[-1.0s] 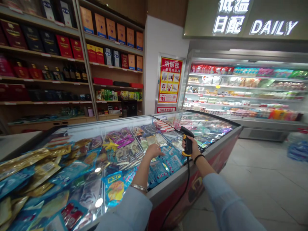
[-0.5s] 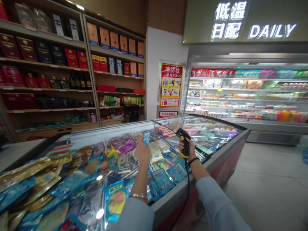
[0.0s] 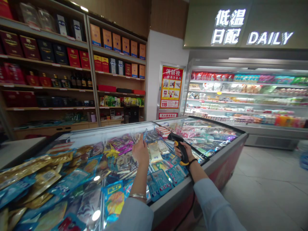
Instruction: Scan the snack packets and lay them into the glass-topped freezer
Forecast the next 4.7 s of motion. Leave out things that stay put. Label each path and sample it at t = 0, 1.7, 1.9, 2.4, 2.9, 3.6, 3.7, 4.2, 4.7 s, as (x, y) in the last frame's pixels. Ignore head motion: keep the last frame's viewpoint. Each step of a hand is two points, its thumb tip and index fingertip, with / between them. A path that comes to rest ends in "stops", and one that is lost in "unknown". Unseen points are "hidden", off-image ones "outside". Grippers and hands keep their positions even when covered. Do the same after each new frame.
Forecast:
black and yellow barcode scanner: (181, 148) (166, 146) (137, 148) (86, 176) (87, 179) (87, 177) (88, 178) (88, 175) (98, 167)
small blue snack packet: (144, 137) hidden (67, 152) outside hidden hidden hidden hidden hidden
right hand: (184, 139)/(180, 138) (167, 141)/(164, 143) (138, 142)/(134, 146) (85, 169)/(81, 174) (86, 171)/(80, 176) (87, 169)/(81, 174) (88, 168)/(82, 173) (89, 167)/(84, 172) (100, 159)/(95, 163)

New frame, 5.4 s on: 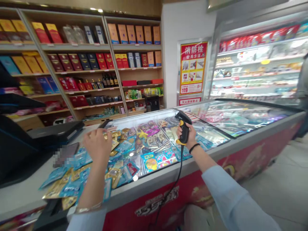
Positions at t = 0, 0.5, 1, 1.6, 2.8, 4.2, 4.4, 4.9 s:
black and yellow barcode scanner: (184, 128) (214, 131) (214, 132) (209, 132) (201, 127) (200, 129) (194, 126) (142, 132)
small blue snack packet: hidden (178, 151) (179, 147) (175, 128) (167, 121) (158, 124) (145, 122) (84, 146)
left hand: (108, 132)/(106, 132) (179, 147)/(176, 143) (183, 147)/(180, 140) (177, 130)/(172, 123) (167, 125)/(161, 117) (157, 127)/(152, 123) (144, 128)/(137, 124) (81, 145)/(73, 143)
right hand: (186, 124)/(182, 124) (214, 126)/(211, 127) (213, 127)/(210, 128) (209, 126)/(205, 128) (200, 123)/(197, 124) (200, 123)/(197, 125) (194, 121)/(191, 123) (142, 128)/(139, 130)

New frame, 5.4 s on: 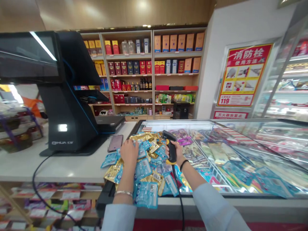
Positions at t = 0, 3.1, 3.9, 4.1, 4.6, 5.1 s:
black and yellow barcode scanner: (171, 147) (272, 152) (280, 153) (282, 154) (275, 159) (275, 159)
small blue snack packet: hidden (236, 171) (226, 162) (220, 146) (213, 134) (214, 137)
left hand: (135, 141)/(133, 142) (194, 141)/(193, 138) (220, 154)/(221, 155) (215, 138)/(215, 138) (211, 126)/(209, 123) (212, 129)/(210, 125)
right hand: (171, 142)/(167, 144) (273, 146)/(266, 148) (285, 149)/(277, 149) (286, 149)/(278, 150) (272, 152)/(263, 154) (271, 153)/(260, 153)

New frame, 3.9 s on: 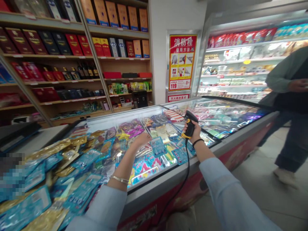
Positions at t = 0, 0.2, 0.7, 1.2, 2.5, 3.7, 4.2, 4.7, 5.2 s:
black and yellow barcode scanner: (190, 124) (190, 125) (184, 132) (183, 132) (115, 140) (112, 146) (114, 145) (116, 143) (179, 121)
small blue snack packet: (157, 145) (154, 131) (145, 123) (146, 125) (25, 155) hidden hidden hidden hidden
left hand: (151, 140)/(153, 140) (148, 125)/(149, 125) (140, 115)/(140, 111) (143, 117)/(143, 113) (9, 151)/(15, 142) (42, 154)/(41, 158) (42, 155)/(40, 157) (37, 153)/(42, 152) (116, 117)/(118, 116)
right hand: (192, 121)/(188, 122) (191, 121)/(189, 122) (182, 127)/(178, 130) (181, 127)/(177, 130) (113, 134)/(111, 138) (111, 137)/(105, 144) unknown

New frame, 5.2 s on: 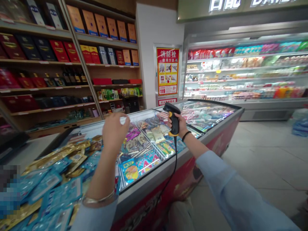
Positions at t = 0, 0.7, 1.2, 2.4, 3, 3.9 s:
black and yellow barcode scanner: (174, 119) (189, 128) (180, 124) (168, 127) (169, 126) (168, 125)
small blue snack packet: (176, 144) (176, 144) (163, 132) (137, 122) (139, 119) (144, 117)
left hand: (127, 117)/(126, 117) (176, 146)/(172, 136) (163, 134)/(158, 135) (138, 125)/(137, 122) (139, 123)/(138, 119) (145, 120)/(144, 116)
right hand: (174, 113)/(170, 115) (189, 124)/(187, 126) (181, 121)/(179, 122) (167, 124)/(164, 126) (168, 123)/(164, 125) (166, 122)/(164, 123)

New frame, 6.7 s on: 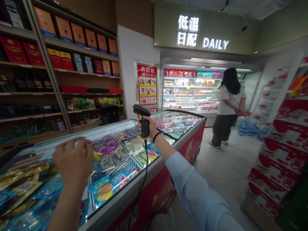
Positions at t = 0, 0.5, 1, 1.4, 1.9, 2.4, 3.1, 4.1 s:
black and yellow barcode scanner: (143, 121) (165, 136) (166, 137) (166, 138) (165, 137) (147, 128) (114, 145) (117, 147)
small blue snack packet: hidden (157, 148) (157, 148) (156, 147) (152, 142) (116, 128) (91, 138) (89, 139)
left hand: (88, 142)/(92, 142) (144, 141)/(146, 142) (155, 145)/(150, 142) (156, 151)/(150, 144) (149, 148)/(147, 137) (115, 133)/(110, 124) (91, 147)/(92, 139) (84, 150)/(86, 140)
right hand: (143, 115)/(139, 118) (165, 131)/(163, 133) (167, 132)/(164, 135) (165, 133)/(164, 136) (164, 131)/(163, 135) (147, 123)/(144, 126) (112, 141)/(112, 144) (112, 142)/(113, 144)

